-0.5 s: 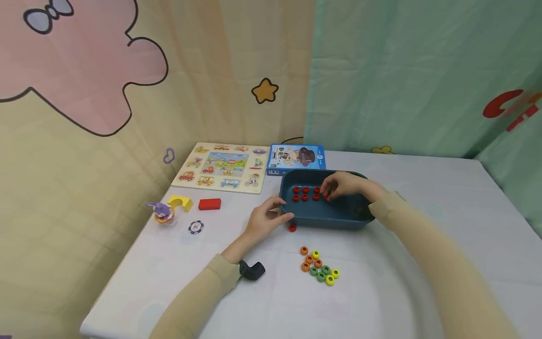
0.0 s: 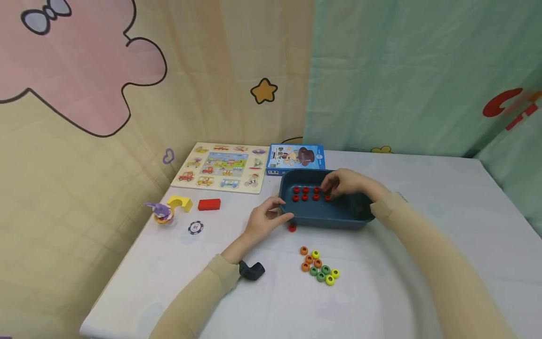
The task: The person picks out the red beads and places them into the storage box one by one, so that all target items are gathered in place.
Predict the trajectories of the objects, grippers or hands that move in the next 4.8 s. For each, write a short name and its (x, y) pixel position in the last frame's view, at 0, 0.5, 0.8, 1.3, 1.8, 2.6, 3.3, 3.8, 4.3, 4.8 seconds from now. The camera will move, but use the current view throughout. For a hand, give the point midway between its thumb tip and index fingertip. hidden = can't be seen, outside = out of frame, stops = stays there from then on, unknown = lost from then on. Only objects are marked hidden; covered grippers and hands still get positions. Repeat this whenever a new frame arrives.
red bead: (292, 228) (292, 228) hidden hidden hidden (294, 230) (298, 241) (338, 197) stops
right hand: (326, 192) (306, 216) (289, 242) (289, 240) (292, 239) (293, 235) (295, 244) (333, 198) stops

